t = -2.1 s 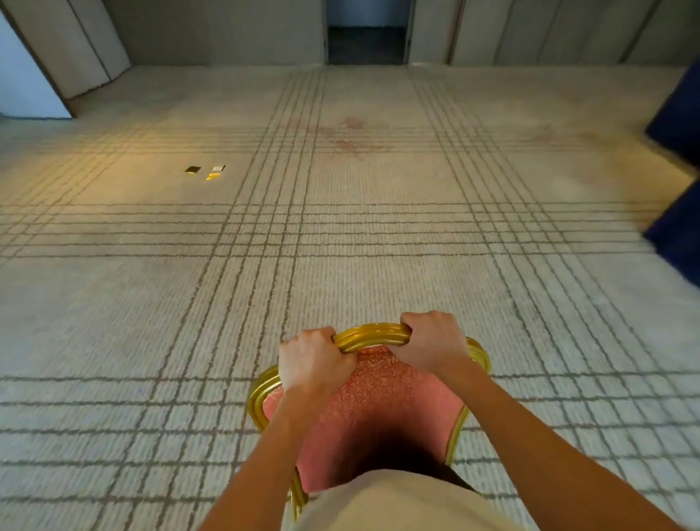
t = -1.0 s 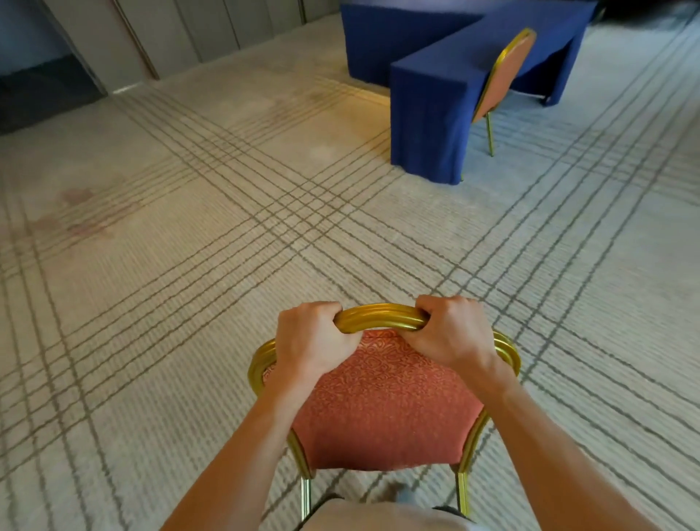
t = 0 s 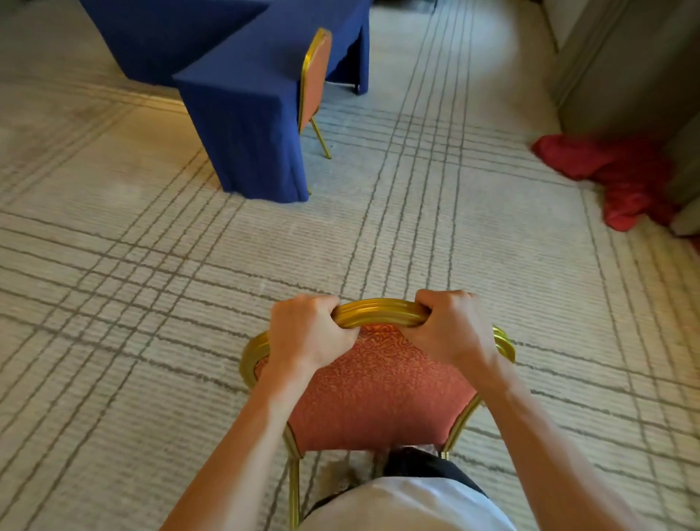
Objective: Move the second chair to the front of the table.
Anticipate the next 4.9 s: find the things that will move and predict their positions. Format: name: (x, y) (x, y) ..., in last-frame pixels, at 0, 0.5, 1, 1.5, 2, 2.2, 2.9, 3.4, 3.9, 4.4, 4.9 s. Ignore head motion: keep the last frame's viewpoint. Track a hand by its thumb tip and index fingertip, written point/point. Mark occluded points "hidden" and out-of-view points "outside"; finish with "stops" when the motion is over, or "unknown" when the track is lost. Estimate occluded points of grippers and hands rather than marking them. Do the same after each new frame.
orange banquet chair with gold frame: (377, 383) (409, 251) (433, 169) (436, 107) (446, 73) (451, 65) (442, 33) (430, 4) outside outside outside
left hand: (352, 320)/(326, 328) (393, 210)/(376, 208) (421, 140)/(405, 133) (429, 85)/(415, 78) (439, 54)/(428, 50) (443, 47)/(433, 42) (433, 20)/(425, 15) outside outside outside outside
right hand: (398, 319)/(431, 322) (420, 213)/(447, 214) (445, 142)/(468, 144) (453, 92)/(467, 91) (461, 61)/(474, 57) (462, 54)/(474, 51) (449, 24)/(460, 21) outside outside outside outside

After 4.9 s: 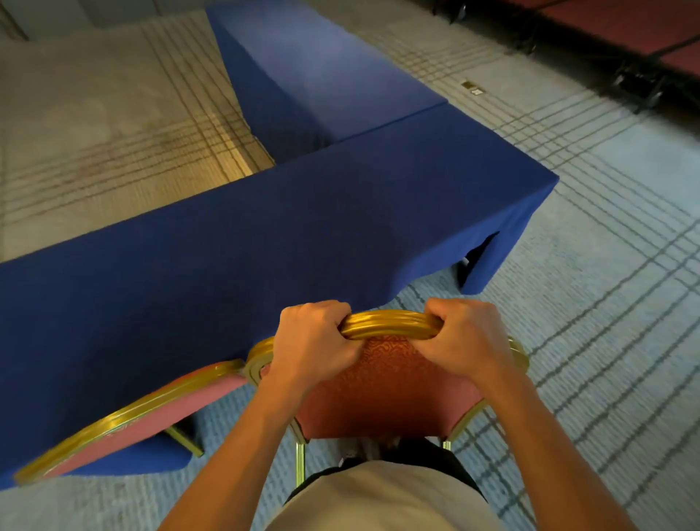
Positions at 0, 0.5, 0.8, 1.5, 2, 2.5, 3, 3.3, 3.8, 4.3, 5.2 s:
orange banquet chair with gold frame: (383, 383) (375, 292) (362, 266) (339, 257) (341, 267) (361, 309) (389, 371) (400, 393) (405, 395) (414, 400) (401, 388)
left hand: (354, 327)/(330, 337) (342, 253)/(327, 261) (330, 238)/(317, 242) (308, 239)/(298, 240) (301, 241)/(296, 251) (335, 285)/(327, 300) (409, 395)/(390, 377) (423, 427)/(407, 401) (420, 440)/(408, 408) (402, 445)/(410, 430) (384, 420)/(392, 417)
right hand: (409, 330)/(443, 330) (380, 240)/(404, 234) (362, 226)/(384, 211) (336, 221)/(357, 215) (336, 235)/(356, 224) (366, 281)/(367, 278) (423, 385)/(409, 368) (441, 420)/(421, 392) (448, 427)/(428, 395) (462, 398)/(458, 408) (449, 385)/(436, 388)

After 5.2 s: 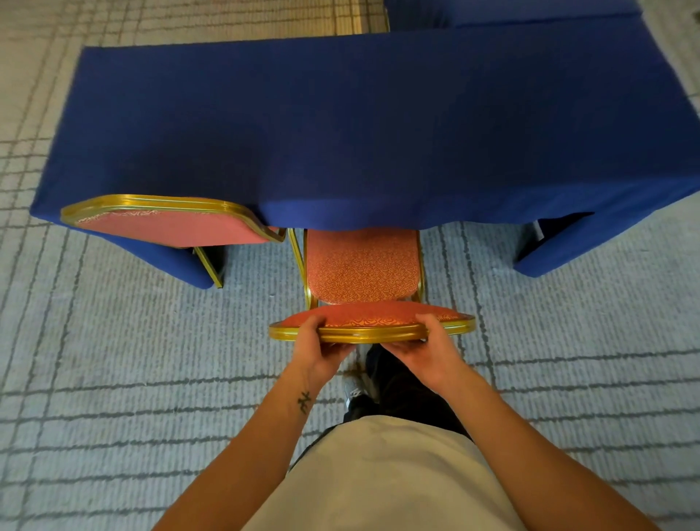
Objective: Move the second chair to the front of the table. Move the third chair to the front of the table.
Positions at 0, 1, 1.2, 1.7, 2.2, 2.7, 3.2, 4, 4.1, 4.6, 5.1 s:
orange banquet chair with gold frame: (369, 302) (364, 225) (363, 212) (363, 203) (367, 207) (367, 207) (367, 207) hidden hidden hidden hidden
left hand: (332, 315)/(342, 318) (327, 219)/(338, 219) (327, 199)/(336, 200) (327, 188)/(335, 191) (307, 195)/(324, 204) (226, 238)/(250, 236) (29, 361)/(82, 328) outside outside outside outside
right hand: (409, 319)/(398, 316) (396, 217)/(388, 218) (391, 198)/(385, 198) (389, 185)/(385, 190) (385, 174)/(362, 209) (295, 187)/(277, 217) (120, 248)/(118, 284) outside outside outside outside

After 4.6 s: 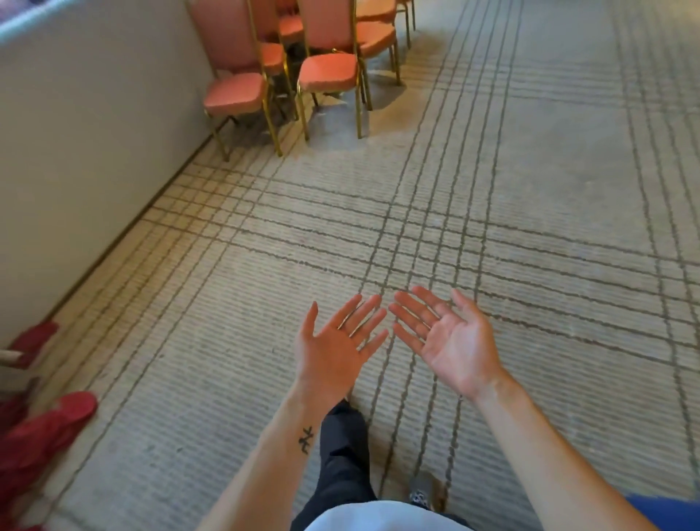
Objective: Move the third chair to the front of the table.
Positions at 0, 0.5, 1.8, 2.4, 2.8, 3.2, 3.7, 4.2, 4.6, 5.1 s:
left hand: (324, 302)/(362, 304) (259, 183)/(297, 191) (255, 41)/(277, 51) (229, 6)/(249, 17) outside outside outside outside outside outside
right hand: (444, 290)/(413, 292) (357, 168)/(338, 178) (314, 26)/(303, 40) outside/(271, 6) outside outside outside outside outside outside

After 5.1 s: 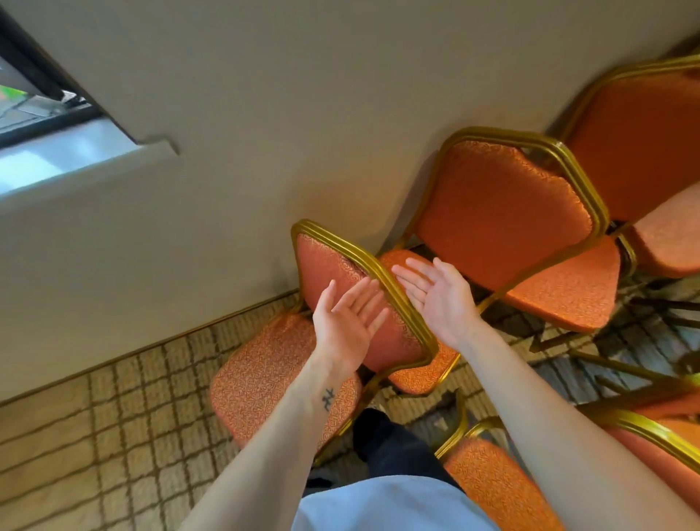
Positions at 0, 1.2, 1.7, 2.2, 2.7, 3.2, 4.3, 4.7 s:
orange banquet chair with gold frame: (334, 334) (334, 334) (250, 394) (234, 403) (218, 404) (201, 413) (177, 459) (181, 449)
left hand: (339, 283)/(371, 284) (221, 388)/(253, 373) (117, 517)/(118, 485) (94, 513)/(80, 512) outside outside outside outside
right hand: (433, 261)/(405, 264) (296, 330)/(263, 370) (131, 442)/(104, 482) (22, 480)/(21, 522) (16, 476)/outside outside outside outside

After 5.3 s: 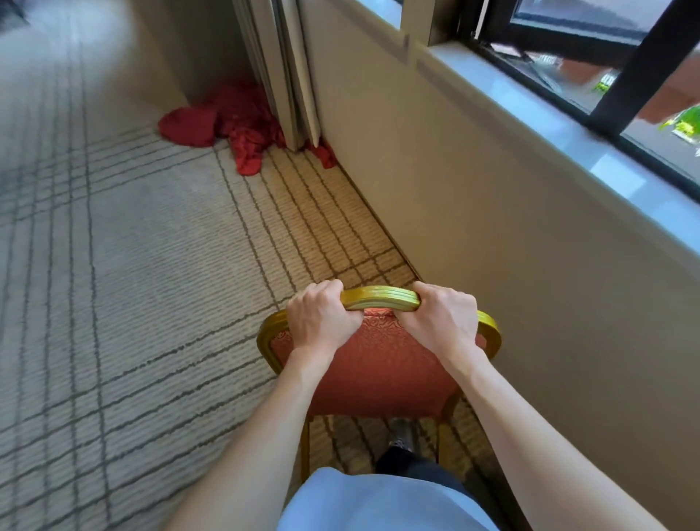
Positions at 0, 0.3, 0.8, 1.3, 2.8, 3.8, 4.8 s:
orange banquet chair with gold frame: (378, 361) (384, 354) (374, 340) (288, 303) (90, 196) outside outside
left hand: (347, 311)/(338, 312) (348, 301)/(338, 301) (339, 290)/(324, 293) (253, 260)/(228, 268) (42, 194)/(23, 200) outside outside
right hand: (395, 300)/(422, 311) (396, 292)/(423, 304) (387, 287)/(412, 292) (300, 244)/(318, 238) (74, 167)/(87, 150) outside outside

